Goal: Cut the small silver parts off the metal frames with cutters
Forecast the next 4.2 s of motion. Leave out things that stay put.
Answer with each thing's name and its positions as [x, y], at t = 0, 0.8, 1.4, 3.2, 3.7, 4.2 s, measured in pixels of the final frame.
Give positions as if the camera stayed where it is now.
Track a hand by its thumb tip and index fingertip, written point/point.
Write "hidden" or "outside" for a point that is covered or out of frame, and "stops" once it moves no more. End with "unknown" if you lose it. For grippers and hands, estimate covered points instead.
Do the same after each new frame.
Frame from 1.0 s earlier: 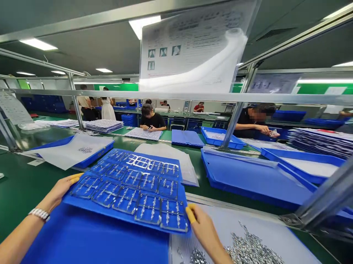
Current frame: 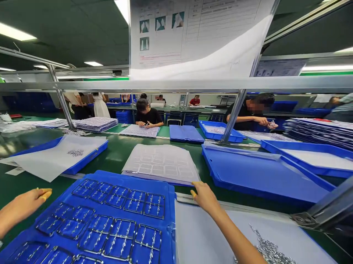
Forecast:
translucent white cover paper: [162, 163] [163, 158] [170, 153] hidden hidden hidden
left hand: [57, 185]/[60, 186] [158, 175]/[160, 166] [159, 172]/[160, 155] unknown
right hand: [194, 191]/[191, 183] [195, 181]/[194, 175] [200, 156]/[196, 153] unknown

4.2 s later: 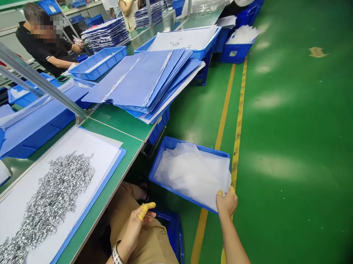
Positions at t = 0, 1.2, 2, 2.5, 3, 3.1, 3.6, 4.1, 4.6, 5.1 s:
translucent white cover paper: [196, 175] outside hidden hidden hidden hidden hidden hidden hidden hidden
white sheet with pile of silver parts: [55, 198] [55, 198] [55, 198] [55, 198] [55, 198] [55, 198] [55, 198] [63, 194] [57, 192] [63, 185]
left hand: [147, 205]/[154, 204] outside unknown
right hand: [216, 185]/[222, 181] outside outside outside outside outside outside outside outside outside

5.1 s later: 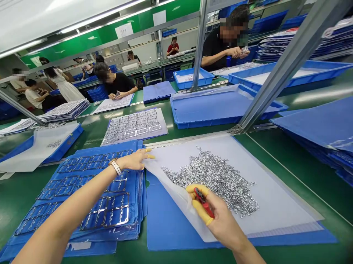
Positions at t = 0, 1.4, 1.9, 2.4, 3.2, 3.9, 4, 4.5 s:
red-handled cutters: [203, 202] [177, 235] [169, 222] [162, 208] [173, 204] [167, 192] [166, 192] [164, 190]
white sheet with pile of silver parts: [215, 183] [208, 187] [212, 180] stops
silver metal frame: [116, 209] [116, 209] [116, 209] [116, 209] [137, 194] [158, 195] [157, 194] [155, 193]
left hand: [140, 166]/[156, 158] [160, 204]/[166, 197] [105, 188]/[109, 174] [118, 187]/[125, 168] [124, 180]/[139, 170] [154, 178]/[166, 176] [153, 178]/[165, 175] [151, 177]/[162, 172]
right hand: [193, 201]/[187, 191] [171, 244]/[167, 223] unknown

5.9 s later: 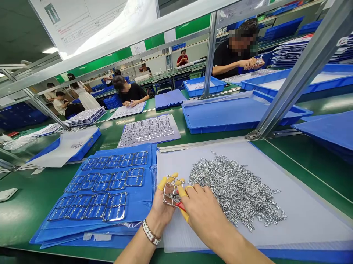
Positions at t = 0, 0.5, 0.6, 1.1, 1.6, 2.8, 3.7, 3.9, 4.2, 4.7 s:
red-handled cutters: [179, 202] [192, 207] [191, 206] [191, 205] [189, 194] [203, 185] [186, 196] [184, 197] [183, 197] [189, 190]
silver metal frame: [173, 192] [173, 191] [174, 191] [173, 191] [173, 192] [184, 191] [175, 190] stops
left hand: [168, 177]/[178, 174] [165, 175]/[177, 172] [167, 175]/[179, 172] [166, 175]/[178, 173] [167, 177]/[181, 176] [190, 198]/[182, 173] [164, 174]/[177, 171] [166, 176]/[178, 173] stops
right hand: [183, 201]/[179, 189] [195, 204]/[190, 189] [193, 204]/[190, 191] [194, 200]/[190, 188] [192, 192]/[190, 183] [196, 188]/[193, 183] [188, 198]/[185, 185] [184, 197]/[182, 186] [186, 197]/[183, 189] [190, 190]/[189, 181]

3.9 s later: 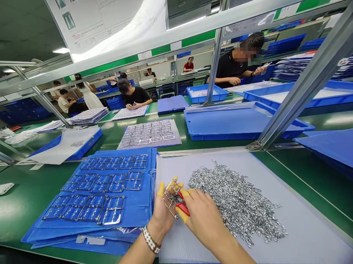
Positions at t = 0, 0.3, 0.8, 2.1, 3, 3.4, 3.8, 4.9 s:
red-handled cutters: [181, 204] [181, 205] [187, 198] [185, 197] [185, 199] [193, 202] [192, 204] [185, 212]
right hand: [182, 205]/[181, 193] [184, 205]/[181, 196] [188, 197]/[188, 188] [187, 197]/[187, 192] [188, 198]/[188, 194] [193, 202]/[193, 193] [193, 205]/[194, 197] [187, 211]/[188, 201]

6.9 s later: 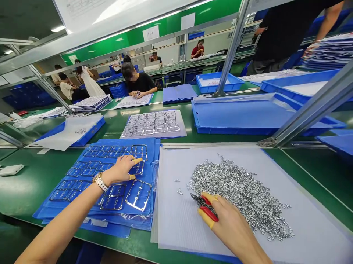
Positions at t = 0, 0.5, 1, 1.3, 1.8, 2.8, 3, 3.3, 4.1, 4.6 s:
red-handled cutters: [205, 207] [210, 211] [204, 209] [196, 206] [193, 194] [190, 192] [190, 193] [204, 195] [199, 198] [193, 202]
silver metal frame: [136, 167] [137, 171] [140, 168] [176, 183] [185, 193] [185, 192] [185, 192] [184, 192] [182, 189] [183, 188]
left hand: [134, 177]/[143, 159] [134, 180]/[145, 160] [132, 165]/[144, 149] [164, 171]/[178, 164] [177, 180]/[186, 173] [178, 181]/[187, 174] [179, 182]/[186, 175] [177, 180]/[185, 174] [174, 178]/[184, 172] [175, 177]/[184, 172]
right hand: [204, 206]/[203, 194] [206, 211]/[205, 199] [199, 208]/[197, 193] [197, 205]/[194, 189] [195, 193]/[193, 182] [194, 190]/[195, 185] [199, 192]/[194, 186] [206, 196]/[204, 186] [206, 196]/[202, 187] [202, 202]/[197, 194]

